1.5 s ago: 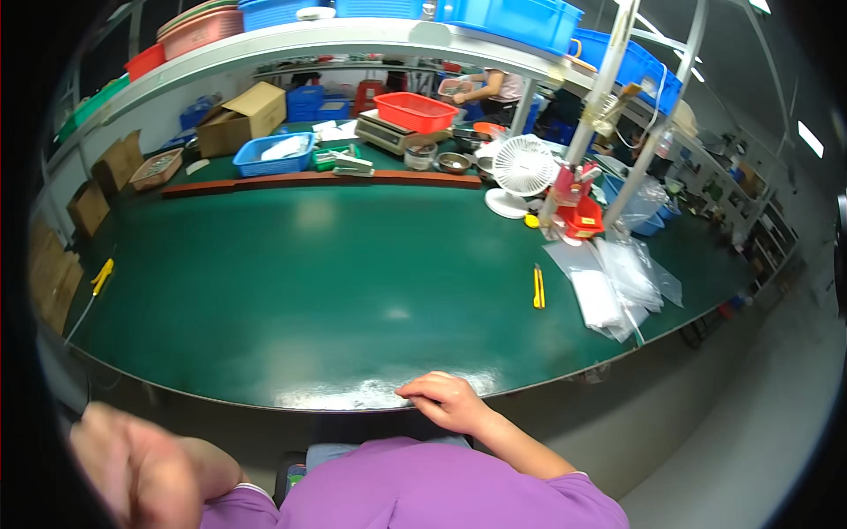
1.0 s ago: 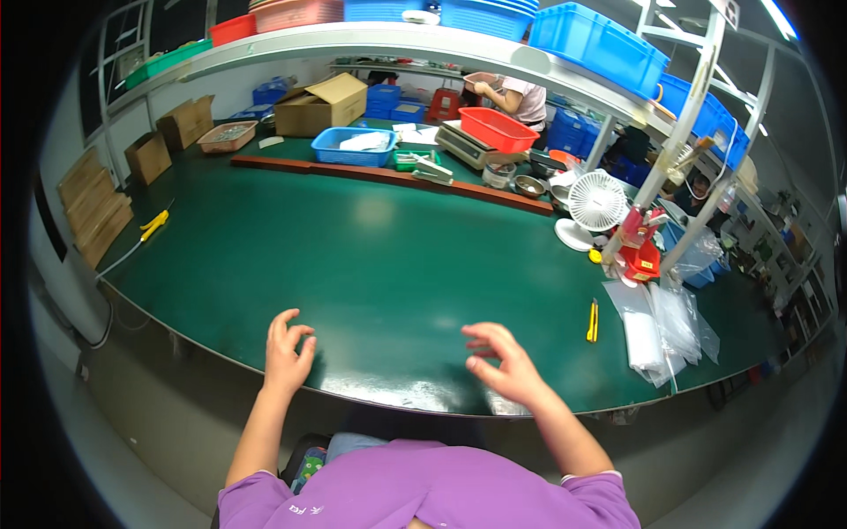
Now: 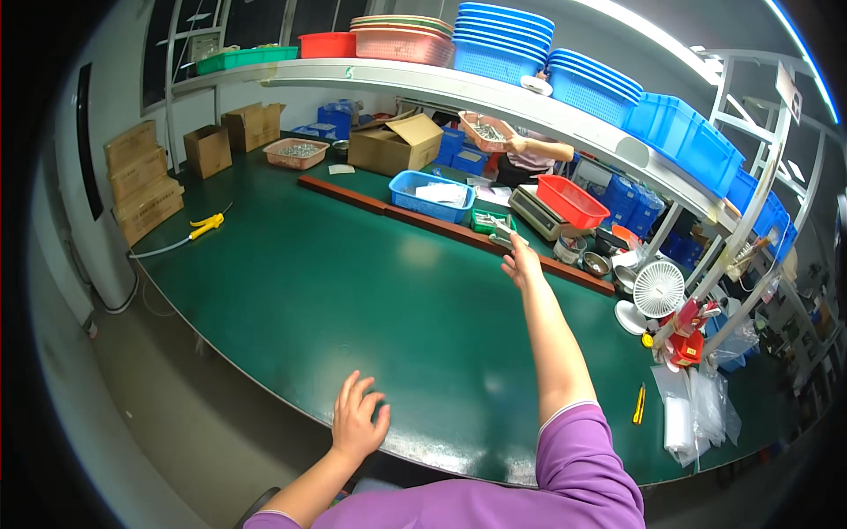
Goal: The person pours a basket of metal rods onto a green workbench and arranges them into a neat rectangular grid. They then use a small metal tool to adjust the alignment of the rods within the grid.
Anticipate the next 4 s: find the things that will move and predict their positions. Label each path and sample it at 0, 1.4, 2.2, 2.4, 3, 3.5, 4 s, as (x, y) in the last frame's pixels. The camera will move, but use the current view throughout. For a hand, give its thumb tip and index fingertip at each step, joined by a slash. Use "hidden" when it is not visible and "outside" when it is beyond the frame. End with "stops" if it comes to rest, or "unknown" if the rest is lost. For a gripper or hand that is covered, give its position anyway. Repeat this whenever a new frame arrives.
pink plastic basket: (487, 131) (470, 275) (498, 320) (498, 325) (516, 311) (521, 300) (528, 284)
large pile of metal rods: (488, 131) (471, 280) (501, 326) (503, 328) hidden hidden hidden
left hand: (384, 408)/(380, 399) (372, 407)/(371, 399) (434, 332)/(425, 305) (433, 333)/(420, 318) (434, 271)/(452, 273) (445, 276)/(450, 279) (465, 287)/(456, 269)
right hand: (511, 229)/(515, 239) (509, 296)/(514, 290) (528, 378)/(547, 362) (537, 378)/(551, 364) (589, 308)/(575, 308) (595, 300)/(571, 305) (598, 275)/(577, 282)

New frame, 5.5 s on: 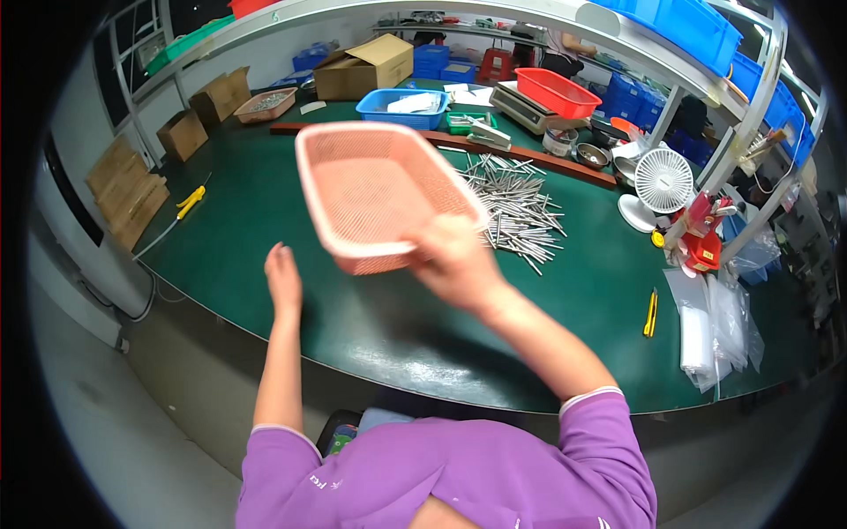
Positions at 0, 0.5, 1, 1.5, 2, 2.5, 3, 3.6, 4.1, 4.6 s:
pink plastic basket: (384, 196) (305, 226) (305, 226) (305, 226) (305, 226) (277, 211) stops
small bunch of metal rods: hidden hidden hidden hidden hidden hidden (505, 236) (496, 281) stops
left hand: (284, 248)/(278, 243) (264, 253)/(251, 239) (306, 451)/(292, 432) (338, 439)/(321, 426) (384, 400)/(389, 375) (284, 253)/(281, 246) (411, 226)/(397, 205) (473, 327)/(466, 278) (452, 344)/(452, 320) (445, 342)/(447, 331)
right hand: (410, 257)/(410, 240) (435, 386)/(415, 363) (543, 490)/(549, 490) (569, 495)/(574, 493) (552, 465)/(561, 438) (544, 347)/(542, 330) (491, 260)/(496, 234) (516, 320)/(522, 270) (521, 337)/(515, 321) (531, 343)/(531, 333)

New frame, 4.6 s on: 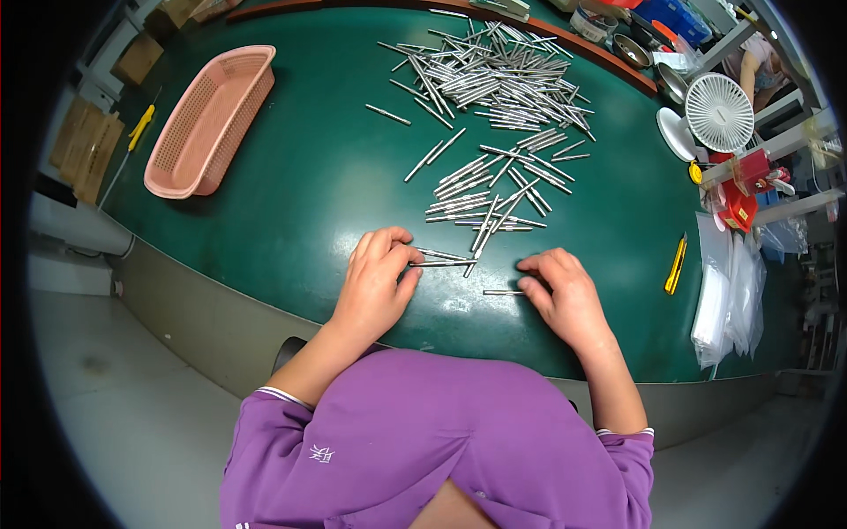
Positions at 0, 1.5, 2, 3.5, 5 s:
small bunch of metal rods: (492, 196) (492, 196) (492, 196) (442, 268) (442, 278)
left hand: (413, 273)/(415, 260) (402, 268)/(401, 260) (398, 264)/(404, 254) (426, 290)/(432, 261) (421, 295)/(438, 283)
right hand: (525, 283)/(527, 270) (527, 275)/(520, 263) (500, 281)/(493, 270) (535, 268)/(538, 246) (489, 254)/(473, 234)

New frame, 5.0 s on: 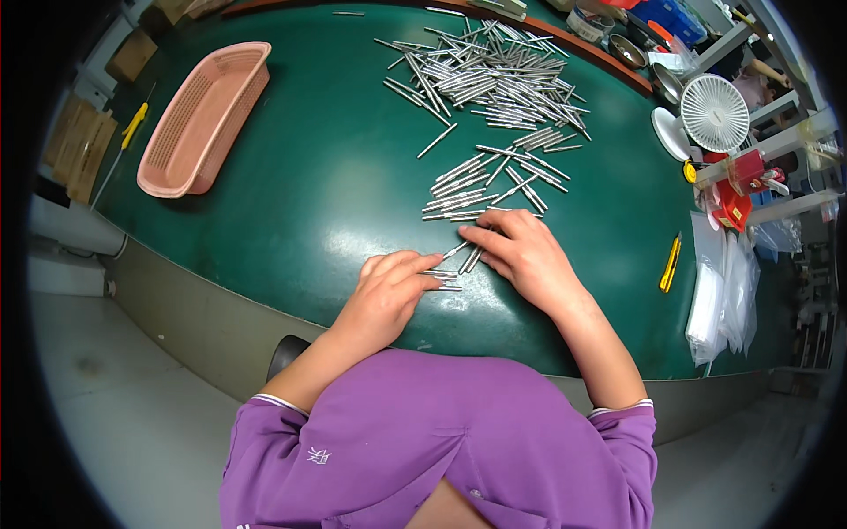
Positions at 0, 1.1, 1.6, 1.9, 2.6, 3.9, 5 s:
small bunch of metal rods: (439, 278) (450, 294) (451, 293) (449, 291) (449, 288) (445, 285) (455, 282)
left hand: (417, 295)/(434, 283) (431, 310)/(448, 275) (431, 309)/(449, 280) (440, 310)/(449, 266) (439, 317)/(446, 264) (440, 316)/(445, 265) (449, 323)/(464, 269)
right hand: (485, 253)/(470, 233) (538, 269)/(544, 266) (487, 243)/(490, 228) (473, 271)/(471, 258) (482, 221)/(484, 210) (491, 205)/(492, 194) (525, 237)/(529, 226)

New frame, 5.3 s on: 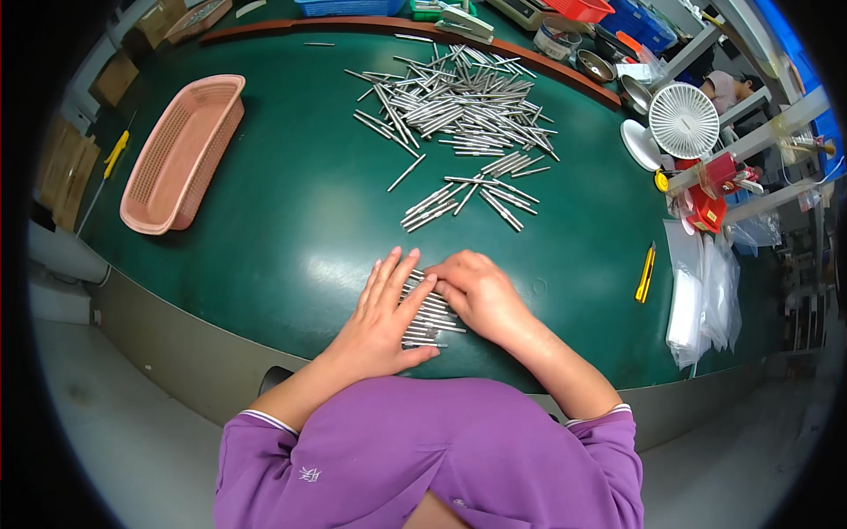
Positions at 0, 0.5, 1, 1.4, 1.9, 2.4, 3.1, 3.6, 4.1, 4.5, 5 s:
left hand: (433, 349)/(438, 279) (438, 363)/(442, 289) (438, 360)/(438, 288) (437, 358)/(436, 290) (440, 363)/(443, 283) (441, 365)/(441, 286) (444, 367)/(452, 287) (447, 354)/(446, 278) (455, 340)/(448, 273) stops
right hand: (446, 286)/(442, 274) (503, 266)/(509, 252) (461, 272)/(462, 259) (436, 253)/(430, 231) (448, 287)/(444, 273) (521, 232)/(522, 218) (482, 254)/(481, 243) (538, 216)/(543, 213) (450, 213)/(448, 202) (453, 183)/(457, 177) (487, 193)/(494, 190)

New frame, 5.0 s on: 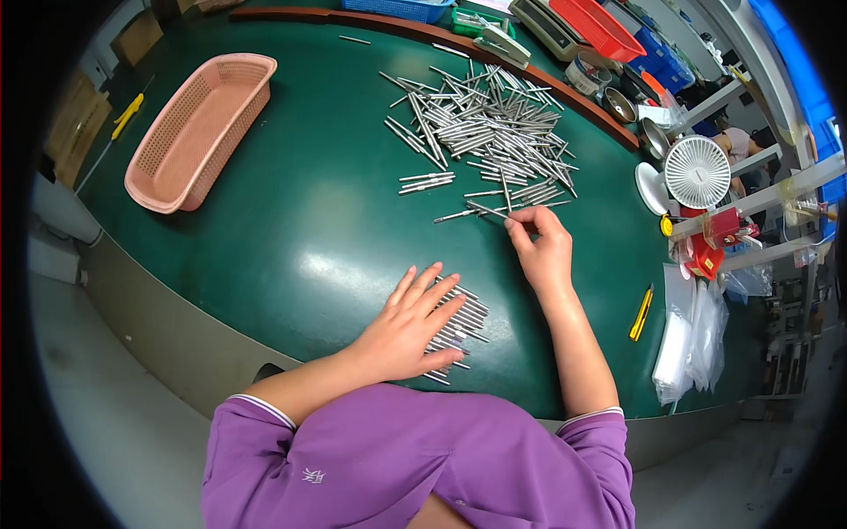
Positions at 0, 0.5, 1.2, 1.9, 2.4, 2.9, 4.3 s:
left hand: (458, 357)/(463, 299) (454, 355)/(463, 298) (450, 352)/(461, 298) (461, 348)/(460, 282) (464, 332)/(457, 276) stops
right hand: (508, 221)/(516, 219) (539, 249)/(544, 250) (534, 245)/(531, 230) (467, 283)/(465, 269) (485, 227)/(481, 207) (510, 262)/(510, 260) (544, 239)/(547, 230)

